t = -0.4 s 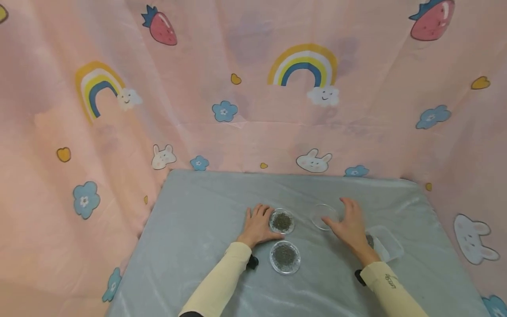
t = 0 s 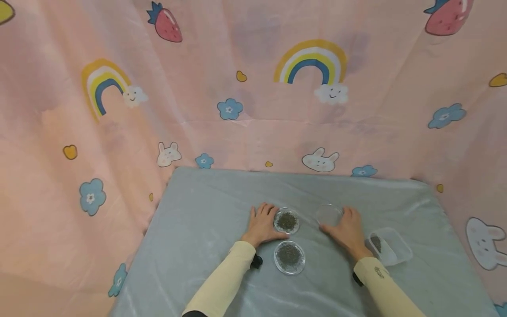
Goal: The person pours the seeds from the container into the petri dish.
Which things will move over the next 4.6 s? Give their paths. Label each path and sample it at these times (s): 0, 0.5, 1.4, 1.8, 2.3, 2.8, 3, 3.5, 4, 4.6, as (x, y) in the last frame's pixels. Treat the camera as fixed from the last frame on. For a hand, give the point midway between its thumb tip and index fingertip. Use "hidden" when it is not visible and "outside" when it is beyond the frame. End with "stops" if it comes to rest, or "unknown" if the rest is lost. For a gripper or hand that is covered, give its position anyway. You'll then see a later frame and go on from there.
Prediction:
right hand: (339, 215) (337, 218) (340, 217) (339, 218) (341, 217) (339, 225) (339, 226) (339, 218) (337, 219) (329, 217)

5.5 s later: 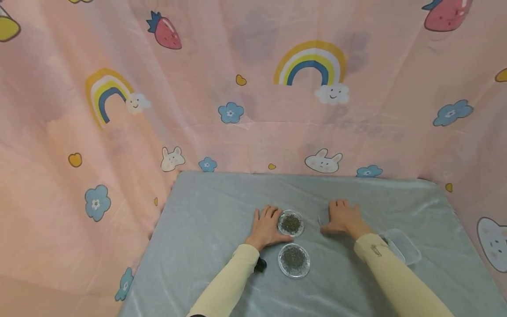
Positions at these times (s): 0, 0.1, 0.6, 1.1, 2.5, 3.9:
clear round petri dish lid: (332, 219) (332, 219) (331, 214) (335, 216) (298, 221) (290, 223)
right hand: (332, 216) (332, 212) (333, 206) (339, 209) (307, 220) (298, 224)

